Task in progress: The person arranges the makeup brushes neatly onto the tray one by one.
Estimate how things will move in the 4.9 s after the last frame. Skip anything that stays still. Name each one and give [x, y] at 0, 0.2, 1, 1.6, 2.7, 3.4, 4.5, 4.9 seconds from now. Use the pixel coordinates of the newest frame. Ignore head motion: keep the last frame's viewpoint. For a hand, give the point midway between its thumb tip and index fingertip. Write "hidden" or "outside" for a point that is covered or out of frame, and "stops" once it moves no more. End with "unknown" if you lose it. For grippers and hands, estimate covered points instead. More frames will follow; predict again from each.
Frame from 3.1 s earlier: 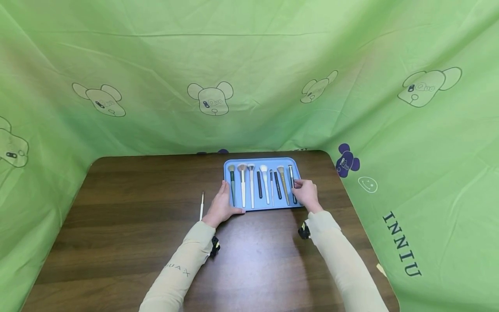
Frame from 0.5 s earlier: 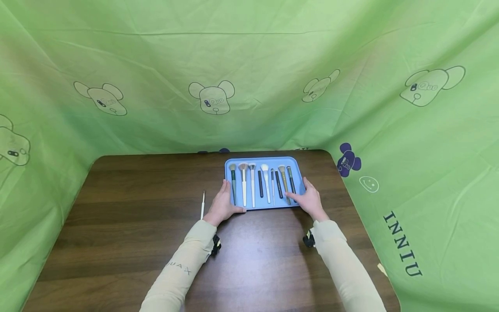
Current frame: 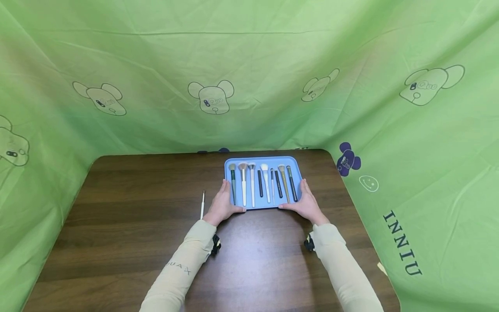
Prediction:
thin white makeup brush: [202, 211] [202, 211] [202, 212] [202, 212] [201, 206] [207, 189] [228, 178] [242, 179]

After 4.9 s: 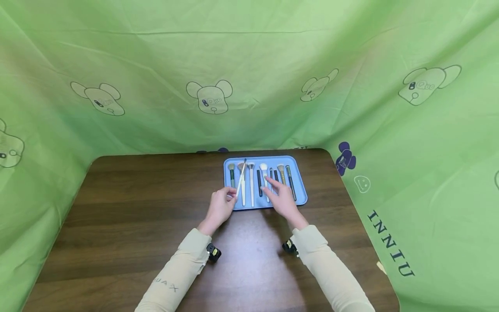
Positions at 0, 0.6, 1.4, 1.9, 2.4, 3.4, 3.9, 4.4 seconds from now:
thin white makeup brush: [241, 179] [253, 182] [256, 184] [269, 185] [287, 183] [297, 180] stops
left hand: [241, 196] [252, 199] [248, 194] [242, 196] stops
right hand: [269, 182] [256, 185] [262, 184] [274, 185] [292, 184] [304, 184] stops

